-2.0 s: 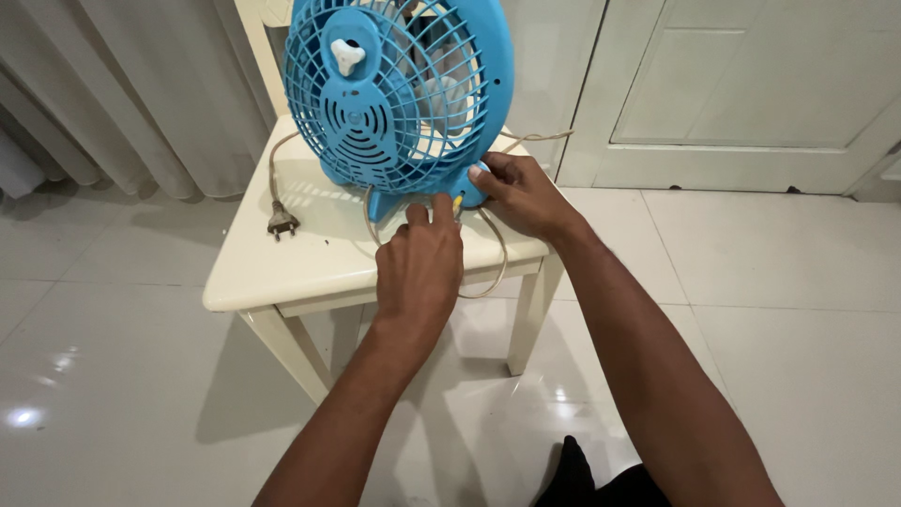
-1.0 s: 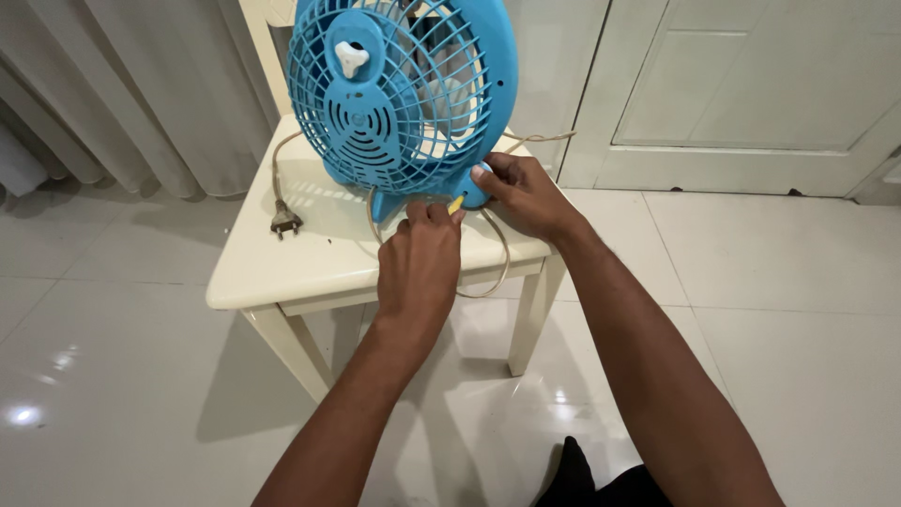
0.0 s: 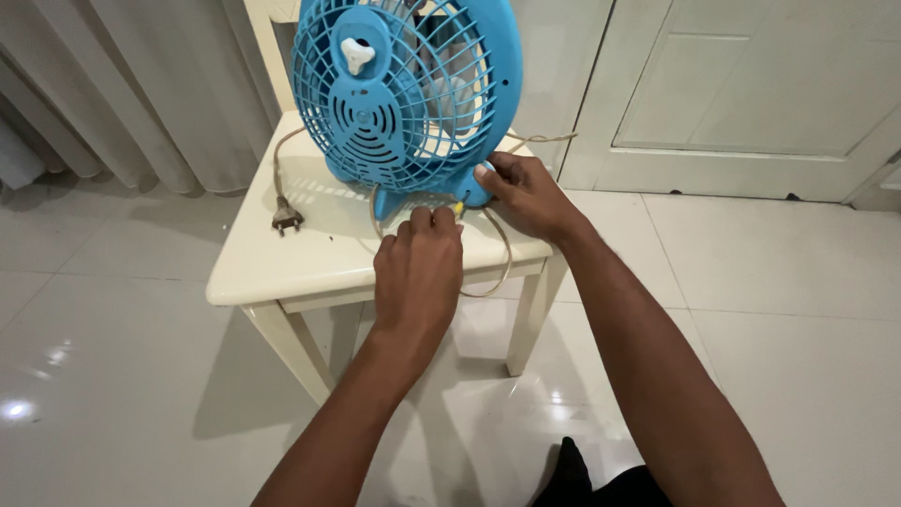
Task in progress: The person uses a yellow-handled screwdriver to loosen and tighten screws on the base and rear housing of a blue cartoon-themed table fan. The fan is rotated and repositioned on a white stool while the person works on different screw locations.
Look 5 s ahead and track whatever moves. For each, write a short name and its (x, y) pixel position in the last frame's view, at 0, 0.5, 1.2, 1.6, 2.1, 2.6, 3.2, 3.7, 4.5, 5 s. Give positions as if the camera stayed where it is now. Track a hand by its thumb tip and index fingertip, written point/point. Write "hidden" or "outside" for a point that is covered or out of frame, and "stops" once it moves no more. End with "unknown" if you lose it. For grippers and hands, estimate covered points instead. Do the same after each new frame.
blue table fan: (407, 87) (406, 85) (405, 83) (405, 77) (409, 80) (409, 89) (391, 88) (346, 81) (342, 75) (336, 70)
yellow-handled screwdriver: (458, 208) (434, 225) (359, 154) (385, 45) (452, 18) (406, 39) (330, 26) (247, 44) (351, 224) (353, 225)
white dome-shaped foot cap: hidden hidden hidden hidden hidden hidden (462, 200) (414, 201) (398, 199) (396, 194)
left hand: (460, 231)/(443, 231) (424, 260)/(412, 228) (366, 163)/(351, 157) (438, 70)/(356, 34) (475, 69)/outside (440, 103)/(368, 21) (409, 95)/(311, 22) (335, 77)/(259, 17) (383, 210)/(367, 186) (390, 217)/(368, 180)
right hand: (478, 170)/(464, 162) (474, 171)/(464, 166) (471, 171)/(461, 173) (472, 167)/(462, 171) (474, 163)/(459, 166) (471, 181)/(463, 165) (457, 223)/(454, 188) (407, 228)/(420, 192) (395, 222)/(408, 182) (392, 210)/(403, 186)

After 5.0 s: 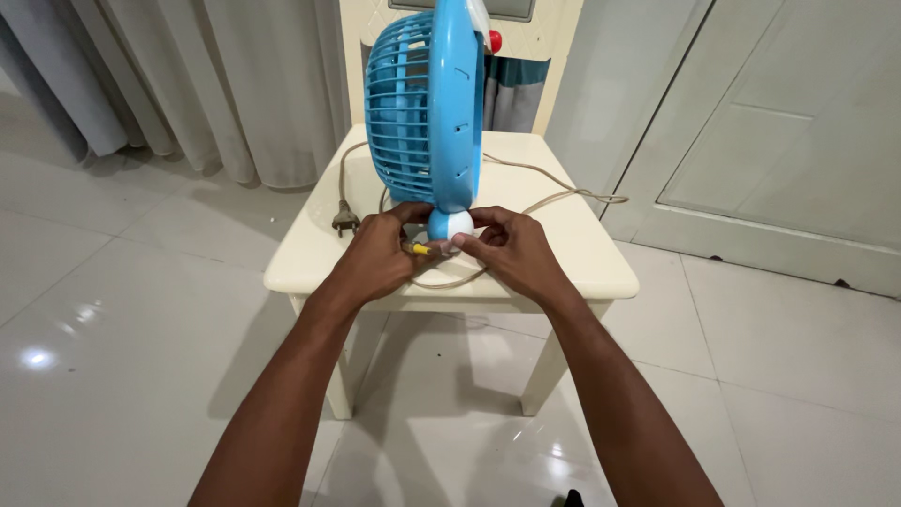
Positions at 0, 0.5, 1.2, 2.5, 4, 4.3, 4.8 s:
blue table fan: (429, 110) (430, 111) (431, 111) (427, 111) (436, 113) (436, 120) (457, 124)
yellow-handled screwdriver: (420, 249) (425, 248) (426, 251) (432, 264) (417, 249) (396, 244) (369, 250)
white dome-shaped foot cap: (460, 225) (462, 227) (481, 229) (537, 141) stops
left hand: (457, 248)/(438, 210) (455, 258)/(440, 211) (451, 259)/(439, 214) (455, 253)/(431, 207) (433, 246)/(432, 210) (409, 235)/(414, 218) (388, 222)/(388, 211)
right hand: (456, 240)/(467, 219) (454, 241)/(466, 225) (470, 243)/(483, 221) (530, 157)/(544, 131) (456, 243)/(488, 192) (420, 248)/(484, 193) (463, 247)/(514, 198)

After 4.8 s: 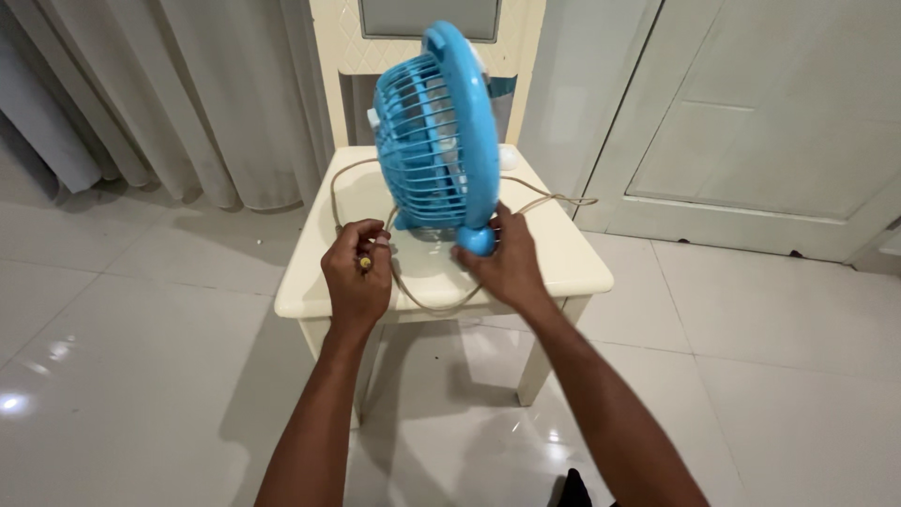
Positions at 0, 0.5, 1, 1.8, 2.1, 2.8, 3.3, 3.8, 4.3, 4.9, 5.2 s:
blue table fan: (436, 138) (480, 135) (489, 144) (486, 134) (461, 143) (502, 133) (499, 138) (497, 142) (520, 128) (531, 132) (534, 133)
yellow-handled screwdriver: (365, 262) (356, 254) (357, 251) (356, 237) (355, 232) (351, 251) (388, 268) (394, 262) (395, 259) (403, 260) (400, 252)
left hand: (381, 235)/(380, 225) (367, 234)/(369, 222) (367, 231)/(365, 222) (367, 224)/(369, 214) (365, 220)/(370, 210) (357, 295)/(337, 265) (395, 313)/(382, 290) (411, 293)/(392, 280) (415, 291)/(394, 279) (421, 289)/(399, 274) (412, 282)/(393, 267)
right hand: (451, 251)/(494, 202) (518, 242)/(525, 205) (538, 234)/(532, 210) (590, 113)/(612, 82) (446, 88)/(450, 48) (388, 119)/(418, 75) (394, 118)/(403, 78) (381, 147)/(392, 110) (415, 212)/(392, 176) (410, 204)/(394, 178) (409, 203)/(395, 179)

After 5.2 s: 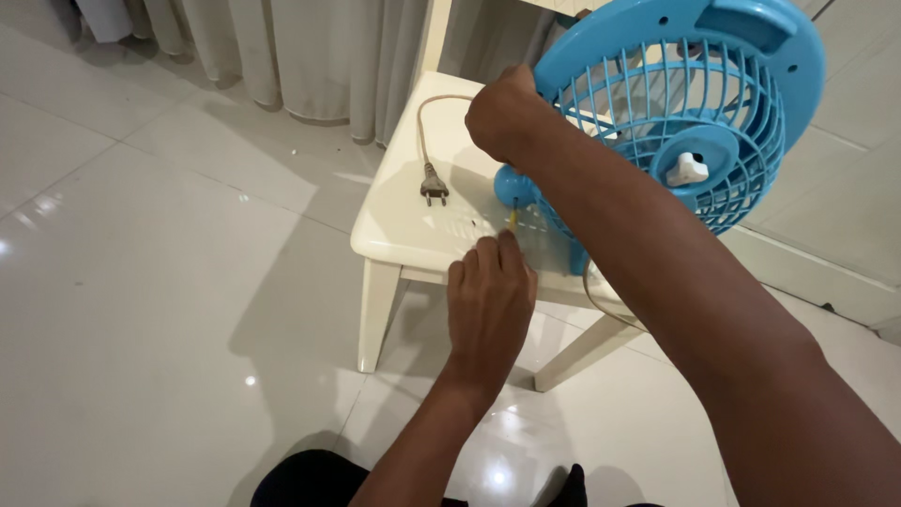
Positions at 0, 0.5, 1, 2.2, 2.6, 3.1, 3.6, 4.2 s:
blue table fan: (667, 124) (661, 119) (657, 122) (657, 123) (652, 123) stops
left hand: (517, 258)/(503, 236) (515, 252)/(517, 225) (517, 257)/(516, 223) (519, 265)/(515, 229) (523, 271)/(523, 240) (521, 277)/(514, 236) (525, 280)/(522, 245) (524, 270)/(518, 245)
right hand: (510, 166)/(498, 134) (505, 158)/(495, 132) (503, 153)/(496, 134) (500, 143)/(497, 141) (494, 151)/(491, 151) (497, 157)/(500, 157) stops

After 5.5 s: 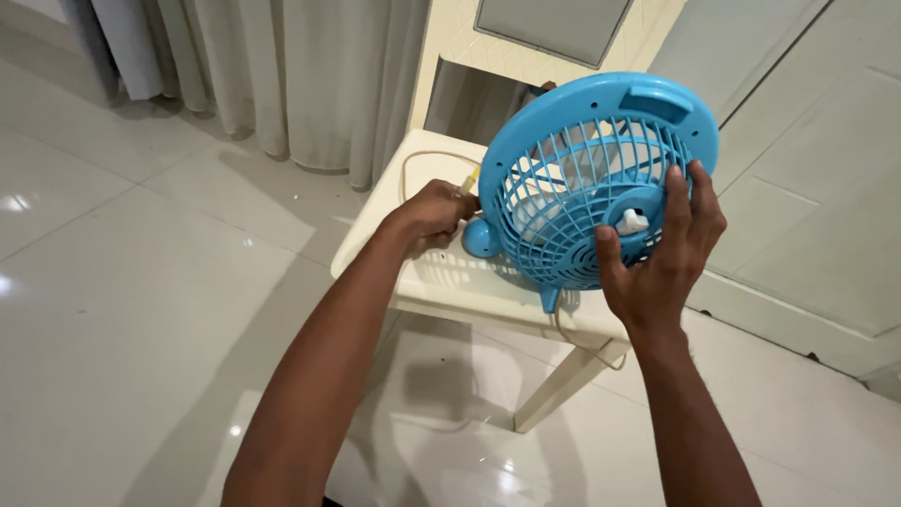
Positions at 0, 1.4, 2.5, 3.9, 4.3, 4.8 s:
blue table fan: (595, 183) (595, 178) (630, 198) (597, 180) (599, 171) (592, 175)
yellow-handled screwdriver: (469, 182) (428, 149) (599, 225) (568, 141) (568, 142) (575, 138)
white dome-shaped foot cap: hidden (452, 178) (683, 272) (593, 221) hidden hidden
left hand: (478, 203)/(482, 214) (447, 154)/(447, 177) (618, 231)/(580, 236) (603, 183)/(559, 138) (603, 182)/(558, 144) (606, 182)/(557, 121)
right hand: (597, 223)/(674, 170) (569, 207)/(658, 164) (642, 279)/(697, 261) (608, 209)/(602, 225) (599, 217)/(602, 226) (629, 219)/(605, 213)

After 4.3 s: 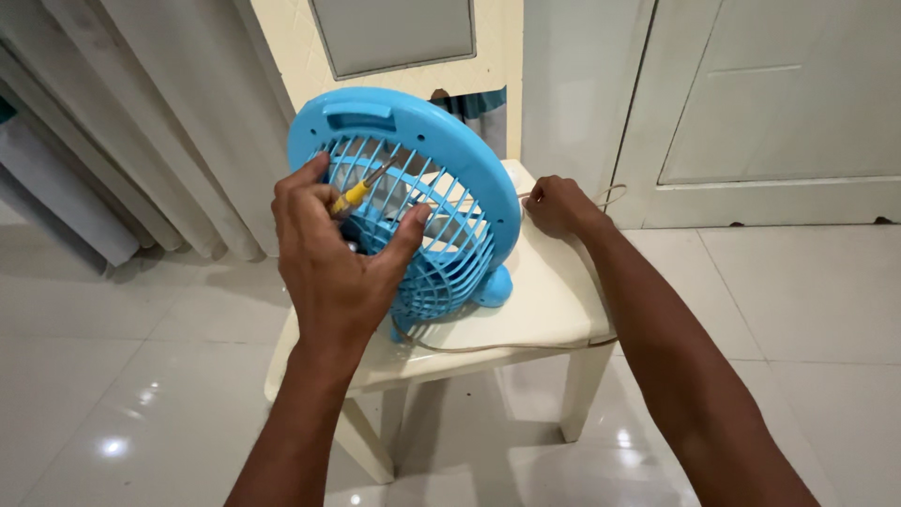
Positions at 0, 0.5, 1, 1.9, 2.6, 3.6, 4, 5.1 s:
blue table fan: (408, 206) (396, 217) (408, 211) (425, 214) (423, 187) (412, 195) stops
yellow-handled screwdriver: (353, 194) (353, 189) (374, 186) (371, 182) (496, 249) (489, 254) (492, 250) (495, 247)
left hand: (422, 213)/(341, 202) (417, 217)/(323, 181) (434, 220)/(326, 175) (417, 208)/(359, 161) (458, 297)/(455, 274) (468, 292)/(478, 262) (475, 295)/(484, 264) (499, 273)/(473, 281)
right hand: (527, 202)/(538, 207) (529, 206)/(510, 206) (511, 254)/(498, 235) (529, 231)/(521, 201) (525, 242)/(536, 196) (486, 262)/(526, 198) (476, 269)/(501, 215) (492, 260)/(528, 190)

